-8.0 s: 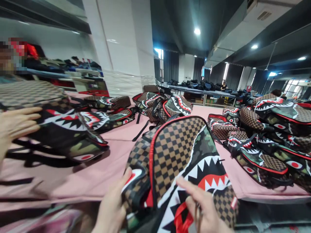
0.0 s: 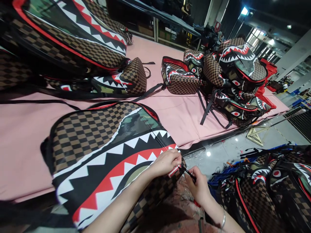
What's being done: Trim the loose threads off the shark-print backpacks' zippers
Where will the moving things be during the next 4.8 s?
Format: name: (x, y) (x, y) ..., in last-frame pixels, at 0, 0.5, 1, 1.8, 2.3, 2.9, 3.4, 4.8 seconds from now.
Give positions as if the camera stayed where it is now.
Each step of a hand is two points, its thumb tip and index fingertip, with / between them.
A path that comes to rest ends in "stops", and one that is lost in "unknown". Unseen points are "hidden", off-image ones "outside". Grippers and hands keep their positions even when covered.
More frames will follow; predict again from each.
checkered shark-print backpack: (114, 165) (113, 166) (114, 166) (113, 166) (115, 167) (116, 172) (114, 173) (110, 173)
black thread snips with red ribbon: (190, 174) (189, 171) (195, 167) (190, 165) (192, 161) (184, 164) (186, 161) (178, 169)
left hand: (178, 161)/(178, 165) (178, 161)/(178, 165) (169, 153)/(171, 152) (177, 161)/(177, 168) (156, 162)/(157, 164) (164, 174)/(160, 184) (162, 174)/(160, 184) (161, 174)/(162, 181)
right hand: (187, 176)/(188, 178) (187, 174)/(188, 175) (193, 170)/(194, 170) (191, 168)/(190, 165) (192, 162)/(192, 160) (187, 165)/(186, 163) (187, 163)/(186, 161) (181, 171)/(182, 166)

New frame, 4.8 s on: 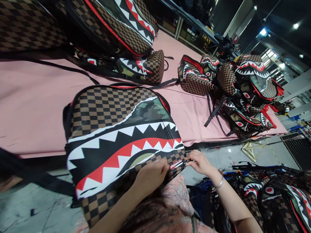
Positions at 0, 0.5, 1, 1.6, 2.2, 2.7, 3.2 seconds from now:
black thread snips with red ribbon: (182, 163) (178, 166) (180, 169) (182, 173) (176, 177) (195, 159) (197, 153)
left hand: (166, 164)/(164, 172) (165, 164)/(163, 171) (165, 164)/(164, 171) (166, 164)/(164, 172) (167, 165)/(165, 173) (187, 206)/(183, 206) (178, 157)/(177, 162)
right hand: (185, 165)/(185, 162) (182, 168)/(181, 164) (182, 171)/(182, 169) (183, 175)/(183, 175) (174, 180)/(176, 179) (193, 162)/(196, 160) (193, 159)/(195, 157)

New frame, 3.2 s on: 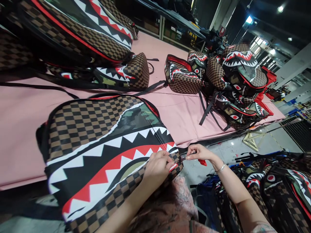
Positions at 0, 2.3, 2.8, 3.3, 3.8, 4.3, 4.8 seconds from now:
checkered shark-print backpack: (112, 162) hidden (130, 143) (136, 148) (139, 147) (141, 146) (143, 145)
black thread snips with red ribbon: (190, 153) hidden (199, 133) (141, 190) (142, 175) (126, 178) (120, 185)

